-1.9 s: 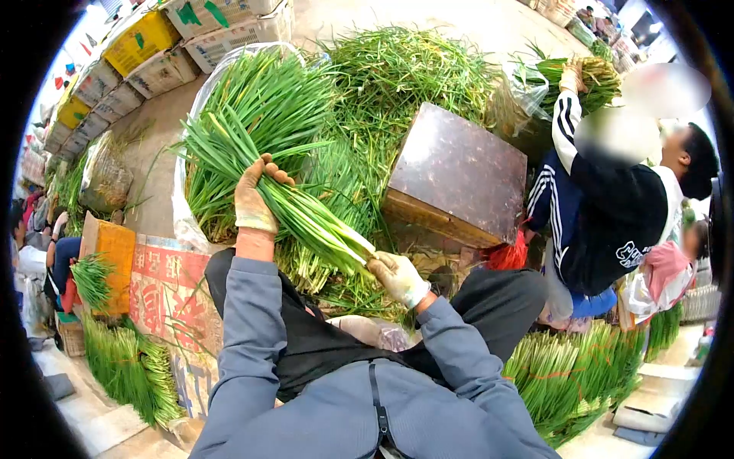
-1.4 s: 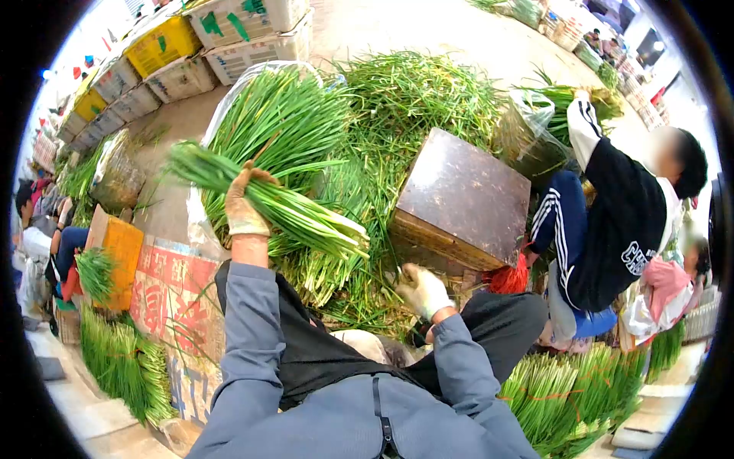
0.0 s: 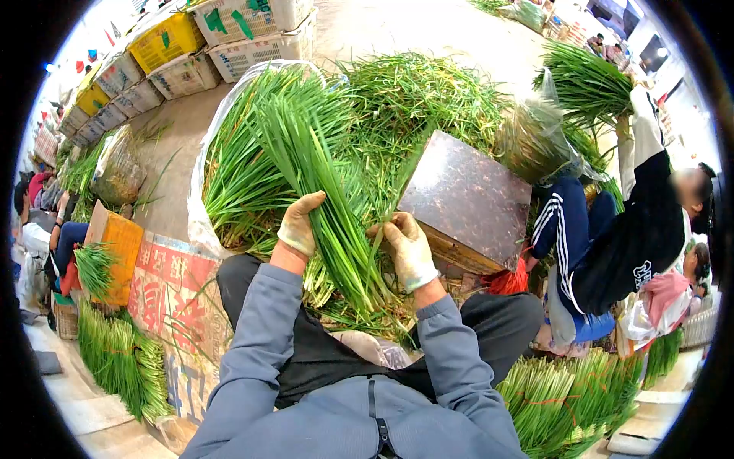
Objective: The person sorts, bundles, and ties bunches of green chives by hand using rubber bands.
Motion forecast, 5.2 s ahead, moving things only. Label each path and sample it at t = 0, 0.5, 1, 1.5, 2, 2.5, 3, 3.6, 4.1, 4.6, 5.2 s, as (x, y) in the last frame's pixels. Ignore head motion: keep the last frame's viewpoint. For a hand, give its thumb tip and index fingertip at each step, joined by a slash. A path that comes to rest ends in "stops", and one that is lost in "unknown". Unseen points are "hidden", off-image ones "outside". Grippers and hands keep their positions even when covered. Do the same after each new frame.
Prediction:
bunch of green chives: (321, 201) (314, 204) (293, 204) (304, 216) (281, 210) (296, 226) (289, 220) (277, 216) (345, 185) (460, 235) (452, 225)
left hand: (316, 196)/(331, 180) (319, 188)/(330, 181) (266, 172)/(273, 167) (278, 183)/(284, 183) (244, 175)/(253, 175) (270, 188)/(277, 190) (257, 182)/(264, 186) (251, 179)/(258, 185) (364, 177)/(362, 180) (431, 254)/(445, 265) (431, 259)/(438, 262)
right hand: (387, 226)/(385, 215) (423, 227)/(419, 230) (395, 263)/(402, 249) (377, 263)/(378, 255) (408, 312)/(412, 301) (356, 292)/(364, 290) (398, 286)/(406, 271) (408, 292)/(413, 289) (375, 280)/(398, 240) (449, 258)/(438, 256) (444, 255)/(439, 253)

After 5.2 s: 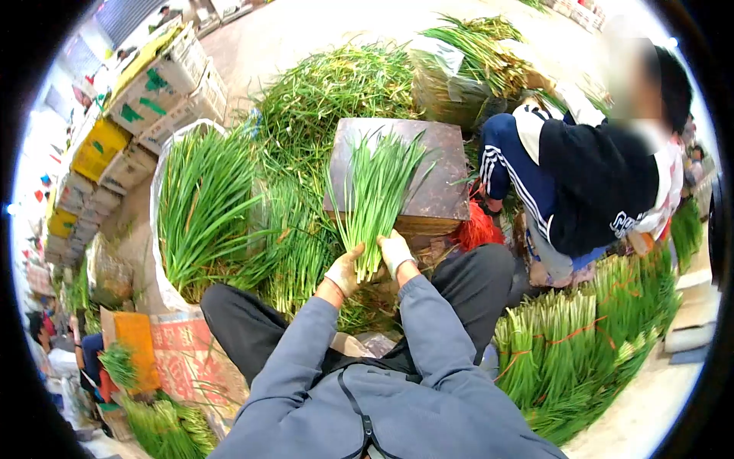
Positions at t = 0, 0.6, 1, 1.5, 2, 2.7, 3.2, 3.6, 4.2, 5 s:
bunch of green chives: (373, 204) (367, 202) (362, 201) (357, 203) (362, 202) stops
right hand: (377, 235)/(376, 235) (384, 204)/(391, 194) (379, 158)/(381, 158) (362, 256)/(375, 250) (367, 235)/(378, 234) (343, 237)/(351, 235) (346, 302)/(345, 297) (365, 223)/(385, 216) (383, 244)/(386, 246) (388, 250)/(391, 252)

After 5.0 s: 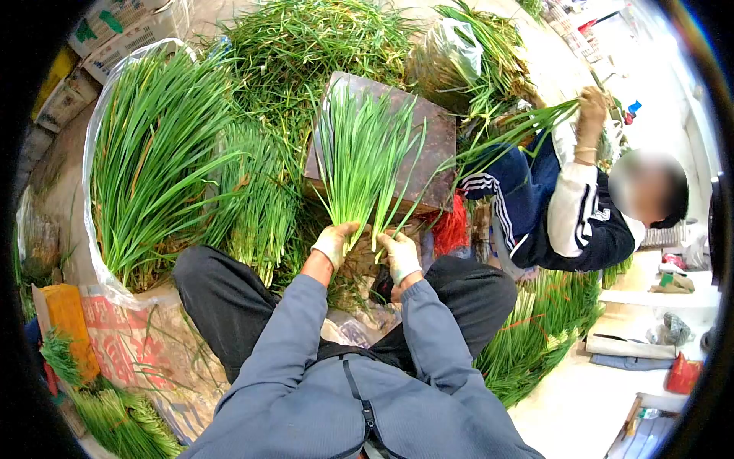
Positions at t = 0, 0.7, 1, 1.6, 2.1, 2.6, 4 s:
left hand: (353, 222)/(364, 222) (367, 230)/(369, 226) (368, 228)/(367, 223) (351, 217)/(358, 218) (363, 230)/(363, 229) stops
right hand: (380, 236)/(380, 237) (374, 227)/(379, 227) (379, 245)/(389, 239) (378, 219)/(379, 218) (374, 223)/(375, 222) (399, 224)/(403, 225) (393, 220)/(392, 222)

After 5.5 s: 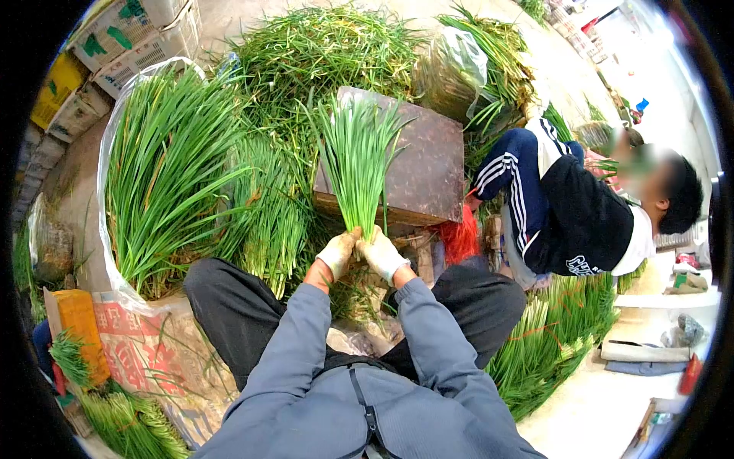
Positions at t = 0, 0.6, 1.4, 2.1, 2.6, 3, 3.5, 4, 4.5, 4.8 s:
bunch of green chives: (359, 174) (339, 204) (360, 226) (313, 223) (349, 198) (355, 197) (370, 198) (372, 230) (374, 203) (374, 204)
left hand: (358, 228)/(369, 233) (372, 243)/(375, 243) (367, 301)/(372, 269) (341, 259)/(342, 229) (362, 286)/(363, 270) (362, 289)/(363, 266) (364, 286)/(365, 264) (373, 279)/(379, 251) (370, 274)/(369, 251) (371, 272)/(371, 251)
right hand: (359, 241)/(365, 229) (364, 283)/(372, 257) (426, 191)/(422, 194) (533, 252)/(520, 248) (389, 165)/(386, 157) (372, 185)/(373, 179) (392, 183)/(392, 180) (410, 209)/(413, 201) (442, 124)/(442, 121) (420, 192)/(416, 182)

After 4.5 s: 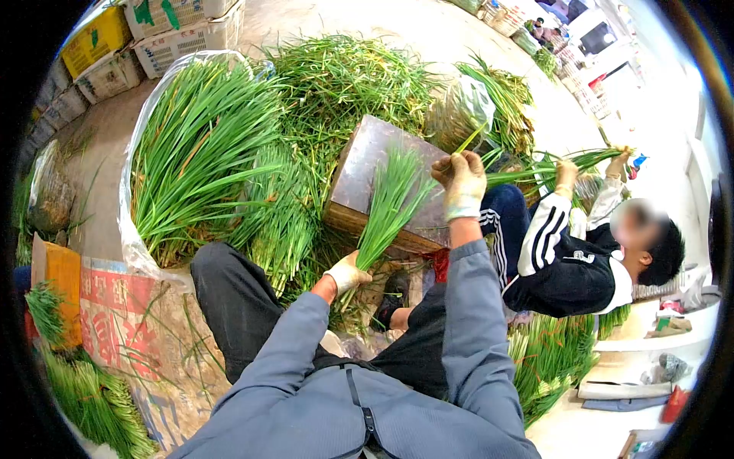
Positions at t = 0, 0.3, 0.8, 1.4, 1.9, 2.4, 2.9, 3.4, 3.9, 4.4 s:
bunch of green chives: (385, 218) (385, 219) (381, 219) (376, 225) (377, 218) (375, 223) (370, 225) stops
left hand: (373, 279)/(374, 260) (374, 278)/(375, 261) (373, 271)/(376, 261) (366, 259)/(374, 260) (375, 266)/(380, 263) (367, 266)/(376, 263) (354, 251)/(376, 252) (352, 251)/(368, 255) (355, 249)/(379, 250) (355, 248)/(380, 245)
right hand: (455, 155)/(455, 153) (433, 203)/(430, 196) (383, 228)/(384, 227) (386, 242)/(389, 241) (375, 243)/(376, 242) (400, 223)/(400, 219) (385, 268)/(392, 260) (374, 259)/(374, 260) (367, 286)/(375, 287) (369, 279)/(370, 279)

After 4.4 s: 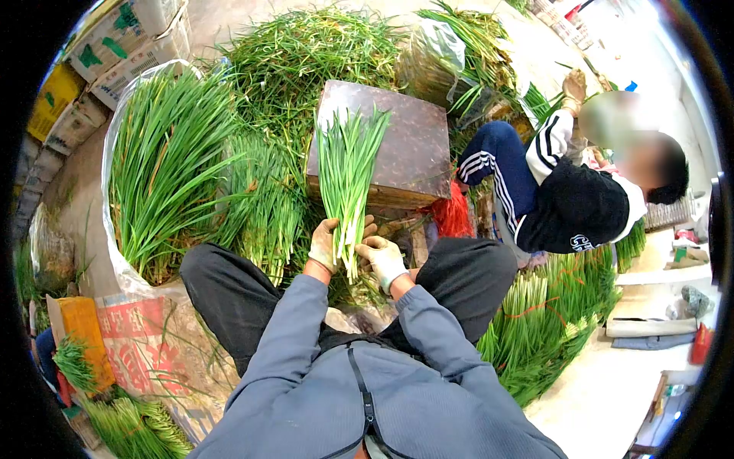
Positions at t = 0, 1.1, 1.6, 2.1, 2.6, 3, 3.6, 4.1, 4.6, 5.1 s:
bunch of green chives: (349, 193) (342, 195) (348, 197) (388, 162) (330, 119) (309, 104) (298, 139) (275, 119) (321, 129) (280, 142)
red tie string: hidden hidden hidden hidden hidden hidden (471, 227) (474, 235) (444, 176) (449, 168)
left hand: (336, 218)/(363, 209) (340, 221)/(353, 220) (343, 221)/(362, 221) (358, 209)/(363, 200) (350, 146)/(361, 139) (349, 156)/(338, 138) (325, 184)/(315, 169) (301, 157)/(295, 147) (322, 165)/(318, 159) (298, 177)/(291, 172)
right hand: (357, 248)/(359, 247) (350, 240)/(361, 235) (364, 273)/(369, 270) (355, 201)/(373, 179) (355, 154)/(367, 123) (468, 188)/(466, 186) (467, 233)/(468, 234) (483, 234)/(478, 235) (443, 170)/(444, 172) (450, 163)/(449, 163)

